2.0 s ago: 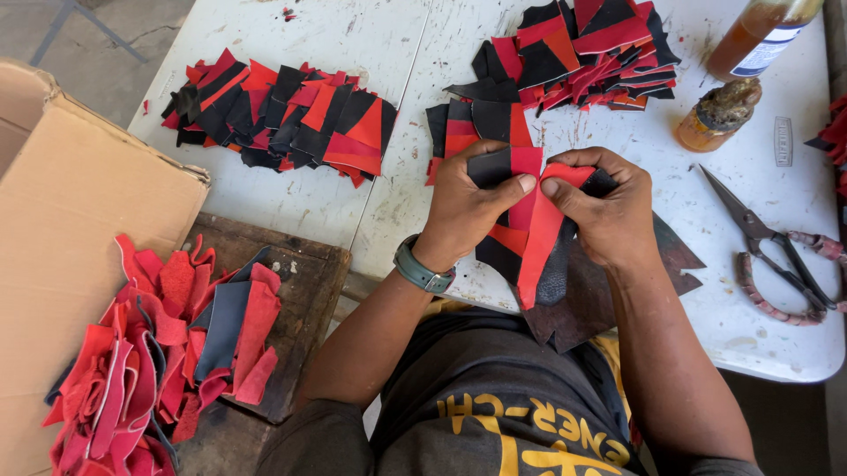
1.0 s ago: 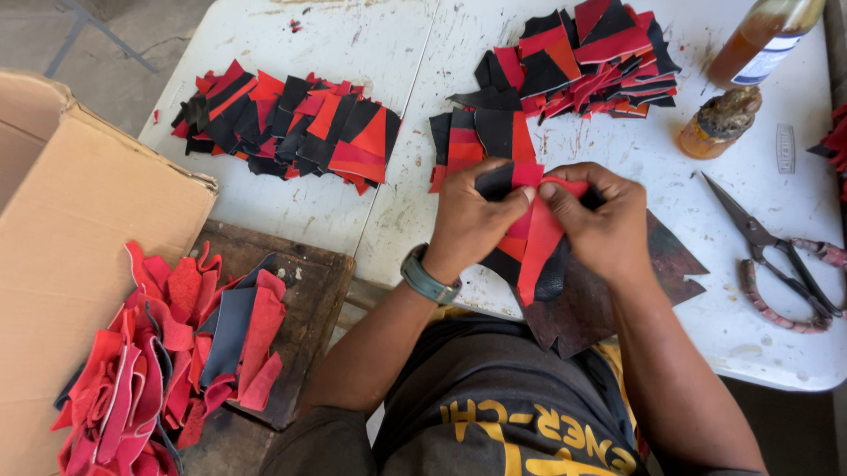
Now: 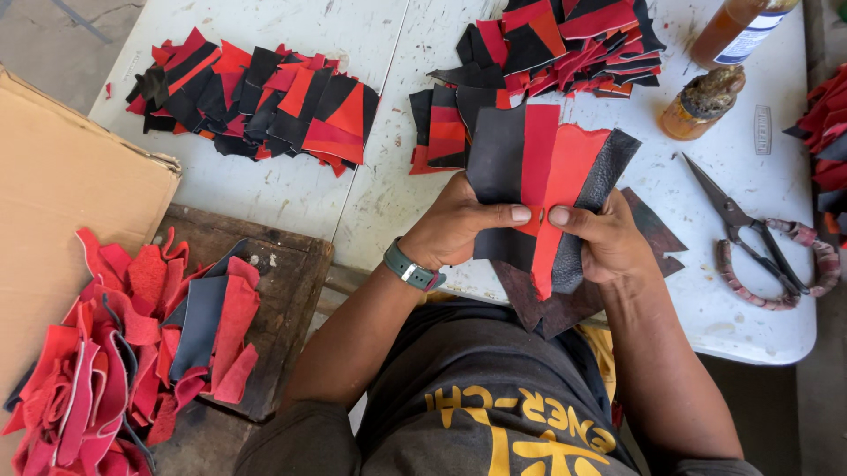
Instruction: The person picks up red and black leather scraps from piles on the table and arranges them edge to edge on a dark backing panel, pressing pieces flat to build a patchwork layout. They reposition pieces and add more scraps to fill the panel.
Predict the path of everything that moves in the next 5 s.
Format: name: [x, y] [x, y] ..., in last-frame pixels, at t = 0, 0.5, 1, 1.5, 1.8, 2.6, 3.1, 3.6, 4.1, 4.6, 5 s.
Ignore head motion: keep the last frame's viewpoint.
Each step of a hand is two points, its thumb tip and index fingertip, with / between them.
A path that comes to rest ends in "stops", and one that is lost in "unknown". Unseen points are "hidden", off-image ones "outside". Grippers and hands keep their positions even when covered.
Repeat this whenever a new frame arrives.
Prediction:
red and black patchwork panel with long orange-red wedge: [543, 192] [541, 185] [528, 169] [544, 167] [541, 161] [544, 176] [546, 156] [535, 184] [476, 181] [462, 165] [498, 131]
dark brown notched backing panel: [580, 284] [580, 284] [580, 284] [580, 284] [580, 284] [580, 284] [580, 284] [580, 284] [578, 259] [592, 207] [545, 195]
left hand: [525, 213]/[534, 181] [526, 204]/[523, 189] [514, 222]/[517, 191] [517, 215]/[514, 190] [523, 228]/[529, 177] [522, 255]/[540, 222] [526, 228]/[531, 193] [517, 233]/[514, 201] [455, 173]/[471, 162] [432, 151]/[462, 152] [448, 152]/[481, 149]
right hand: [554, 214]/[548, 179] [538, 209]/[544, 182] [539, 216]/[541, 176] [532, 220]/[547, 181] [542, 236]/[550, 177] [554, 263]/[535, 245] [541, 237]/[534, 212] [528, 245]/[526, 244] [594, 257]/[649, 175] [668, 188]/[661, 185] [608, 172]/[612, 165]

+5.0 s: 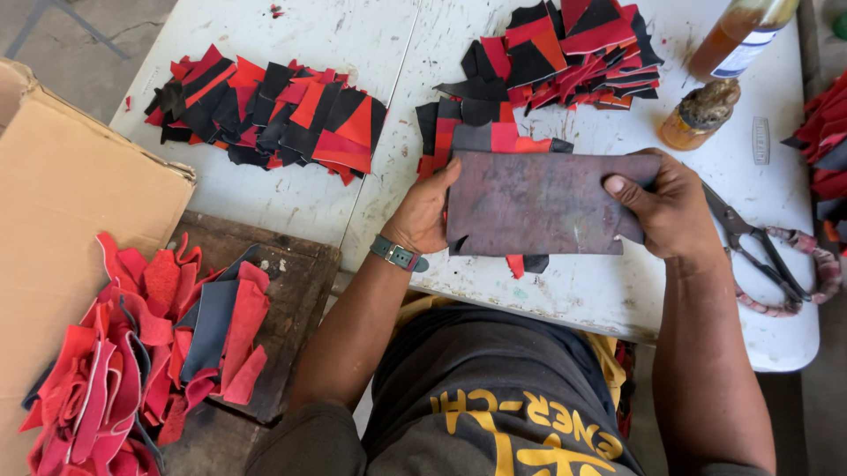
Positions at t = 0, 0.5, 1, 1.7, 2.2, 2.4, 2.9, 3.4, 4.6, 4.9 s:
red and black patchwork panel with long orange-red wedge: [503, 143] [505, 141] [502, 150] [517, 205] [336, 124] [338, 132] stops
dark brown notched backing panel: [549, 204] [553, 201] [547, 210] [596, 254] stops
left hand: [455, 163]/[486, 160] [460, 163]/[486, 159] [460, 175]/[484, 173] [486, 187]/[502, 163] [312, 114]/[287, 72] [345, 129]/[342, 123] [466, 158]/[456, 141] [478, 175]/[470, 158] [478, 180]/[459, 149] [443, 152]/[424, 136]
right hand: [612, 182]/[615, 176] [618, 180]/[621, 173] [603, 192]/[610, 180] [552, 211]/[579, 160] [595, 228]/[613, 211] [583, 238]/[595, 234] [565, 166]/[574, 153] [614, 48]/[650, 28] [498, 146]/[511, 126] [515, 134]/[532, 105]

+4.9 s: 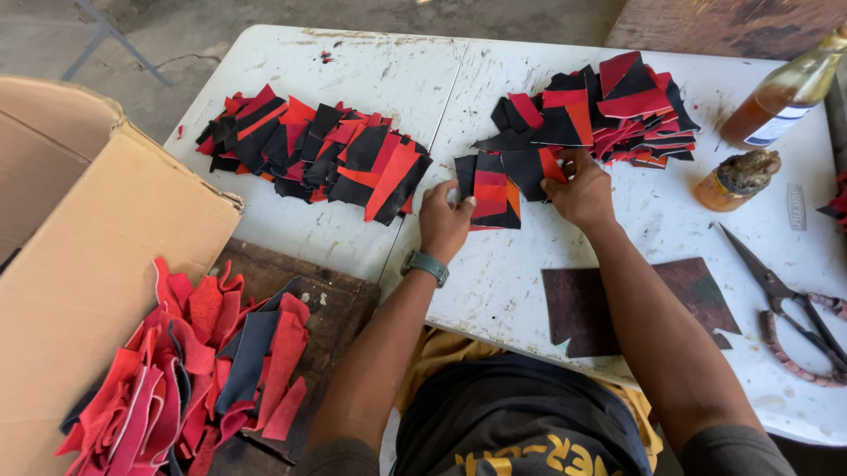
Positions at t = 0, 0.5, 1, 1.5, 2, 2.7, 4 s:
black leather piece with red top and crimson side strip: [464, 173] [458, 161] [451, 159] [544, 228] [545, 226] [550, 237] [510, 272]
striped red leather strip with black ends: [491, 193] [491, 193] [474, 196] hidden hidden [561, 206] [606, 234]
left hand: [474, 195]/[456, 179] [471, 156]/[465, 145] [460, 169]/[455, 151] [516, 250]/[521, 215] [512, 244]/[511, 231] [530, 234]/[539, 212] [520, 243]/[526, 230]
right hand: [544, 183]/[562, 158] [516, 213]/[523, 186] [505, 211]/[508, 185] [568, 219]/[546, 207] [566, 239]/[561, 221] [588, 247]/[573, 215] [616, 211]/[627, 204]

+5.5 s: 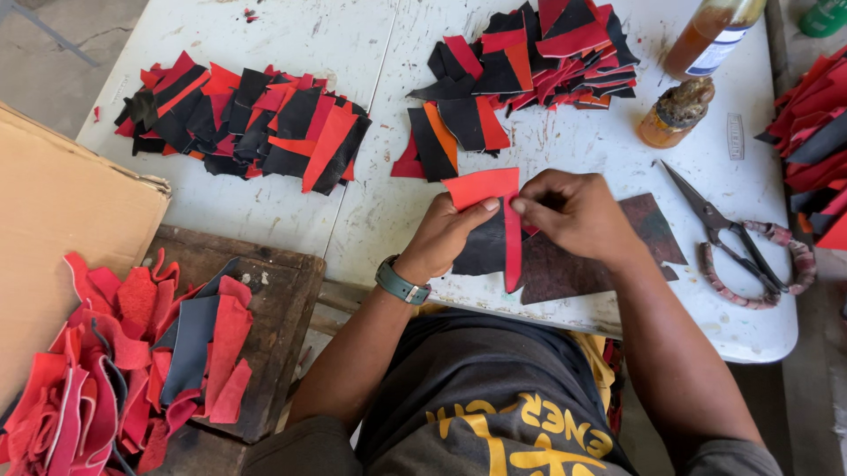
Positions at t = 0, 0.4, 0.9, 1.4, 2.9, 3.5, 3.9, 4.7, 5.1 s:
dark brown notched backing panel: [589, 262] [589, 262] [584, 263] [596, 307] [546, 216] [557, 158] [555, 157] [555, 147] [498, 144]
black leather piece with red top and crimson side strip: [486, 229] [485, 228] [495, 204] [491, 193] [469, 172] [460, 140] [454, 137] [446, 133] [398, 138]
striped red leather strip with black ends: [532, 222] [546, 190] [517, 266] [517, 266] [517, 266] [517, 266] [517, 266] [517, 266] [524, 261]
left hand: [493, 202]/[502, 200] [489, 199]/[502, 200] [489, 190]/[497, 173] [483, 177]/[487, 171] [490, 201]/[504, 190] [491, 162]/[504, 146] [492, 166]/[504, 157] [485, 163]/[490, 152] [439, 164]/[444, 149]
right hand: [528, 199]/[525, 200] [518, 206]/[530, 200] [574, 269]/[594, 211] [621, 285]/[604, 257] [553, 182]/[552, 149] [538, 202]/[537, 189] [533, 201]/[535, 187] [545, 212]/[548, 195] [554, 274]/[573, 231]

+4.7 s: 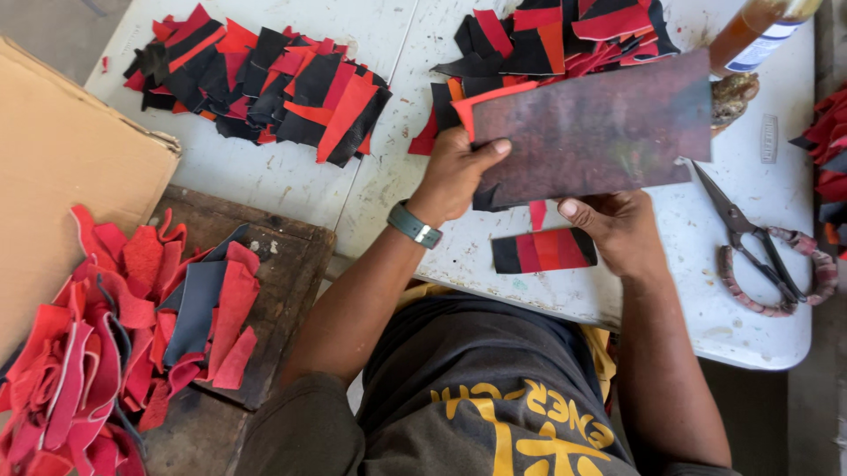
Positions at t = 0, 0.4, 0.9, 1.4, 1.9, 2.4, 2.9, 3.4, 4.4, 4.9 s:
dark brown notched backing panel: [590, 132] [530, 125] [513, 92] [565, 182] [580, 221] [564, 186] [563, 168] [574, 206] [580, 211] [582, 211]
black leather piece with red top and crimson side strip: [468, 111] [418, 113] [374, 107] [434, 142] [473, 166] [454, 146] [442, 139] [463, 156] [468, 158] [473, 154]
striped red leather strip with black ends: [544, 250] [543, 250] [594, 218] [583, 190] [570, 155] [546, 250] [550, 243] [551, 257] [560, 153] [564, 152]
left hand: [506, 146]/[512, 135] [458, 144]/[465, 128] [423, 136]/[423, 109] [472, 180]/[483, 156] [500, 204]/[510, 194] [488, 185]/[498, 174] [482, 179]/[493, 166] [495, 197]/[505, 183] [500, 197]/[507, 191] [502, 197]/[511, 188]
right hand: [564, 202]/[567, 184] [566, 265]/[589, 224] [626, 214]/[643, 204] [635, 151]/[624, 138] [621, 162]/[609, 148] [606, 167]/[589, 151] [610, 164]/[590, 149] [631, 155]/[610, 137] [639, 153]/[613, 133] [638, 156]/[610, 136]

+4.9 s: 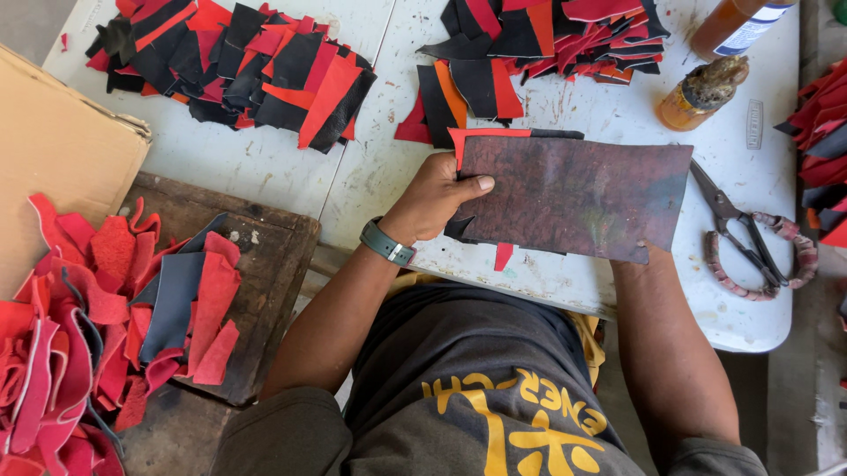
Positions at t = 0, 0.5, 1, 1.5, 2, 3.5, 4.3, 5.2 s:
dark brown notched backing panel: [572, 197] [577, 197] [538, 188] [582, 236] stops
black leather piece with red top and crimson side strip: [461, 139] [461, 146] [444, 147] [446, 180] [474, 178] [499, 209] stops
striped red leather strip with black ends: [556, 135] [560, 140] [507, 139] [480, 165] [537, 175] [557, 210] [549, 211] [544, 206]
left hand: [490, 183]/[499, 175] [492, 186]/[498, 177] [476, 185]/[480, 171] [457, 171]/[458, 141] [498, 171]/[501, 133] [526, 173]/[530, 157] [524, 180]/[522, 154] [525, 160]/[527, 151]
right hand: [627, 141]/[599, 121] [622, 150]/[591, 131] [618, 158]/[608, 141] [577, 166]/[617, 115] [520, 167]/[528, 137] [546, 184]/[560, 174] [539, 187]/[544, 173] [541, 165]/[541, 166]

